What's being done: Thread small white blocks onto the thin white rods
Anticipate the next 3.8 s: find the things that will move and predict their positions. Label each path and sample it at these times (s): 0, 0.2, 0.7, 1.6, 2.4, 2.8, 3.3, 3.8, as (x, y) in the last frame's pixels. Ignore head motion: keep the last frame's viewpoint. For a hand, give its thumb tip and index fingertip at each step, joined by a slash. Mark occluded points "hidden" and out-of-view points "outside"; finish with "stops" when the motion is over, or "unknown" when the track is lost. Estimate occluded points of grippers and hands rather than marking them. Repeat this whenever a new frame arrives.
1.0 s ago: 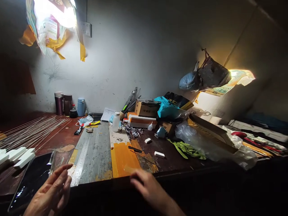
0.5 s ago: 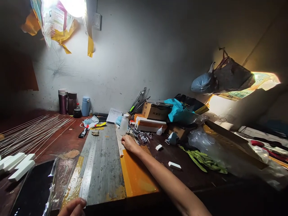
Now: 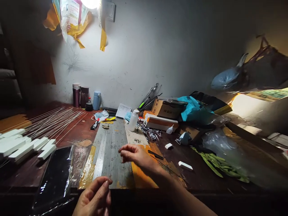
left hand: (109, 181)/(110, 181) (114, 185)/(114, 185) (116, 194)/(115, 192) (117, 194)/(116, 196) (122, 195)/(123, 200) (125, 192)/(124, 197) (129, 196)/(129, 198) (134, 197)/(135, 193)
right hand: (120, 151)/(119, 151) (118, 168)/(118, 169) (121, 174)/(119, 177) (121, 176)/(119, 178) (125, 180)/(124, 181) (124, 182)/(125, 182) (125, 188)/(127, 189) (133, 190)/(133, 191)

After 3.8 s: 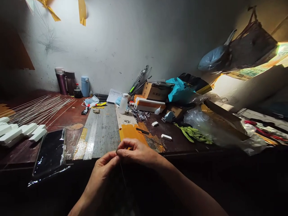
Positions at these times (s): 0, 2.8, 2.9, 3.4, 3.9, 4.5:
dark flat blade: (142, 131) (121, 161) (120, 162) (115, 168) (116, 165) (117, 162)
thin white rod: (122, 173) (138, 141) (138, 141) (141, 140) (136, 138) (144, 145)
left hand: (120, 156)/(122, 154) (106, 186)/(111, 177) (106, 186)/(111, 177) (106, 186)/(111, 177) (102, 186)/(107, 178) (102, 195)/(101, 196)
right hand: (119, 151)/(119, 152) (130, 168)/(128, 170) (129, 169)/(127, 171) (125, 176)/(122, 177) (126, 175)/(123, 175) (125, 171)/(123, 166)

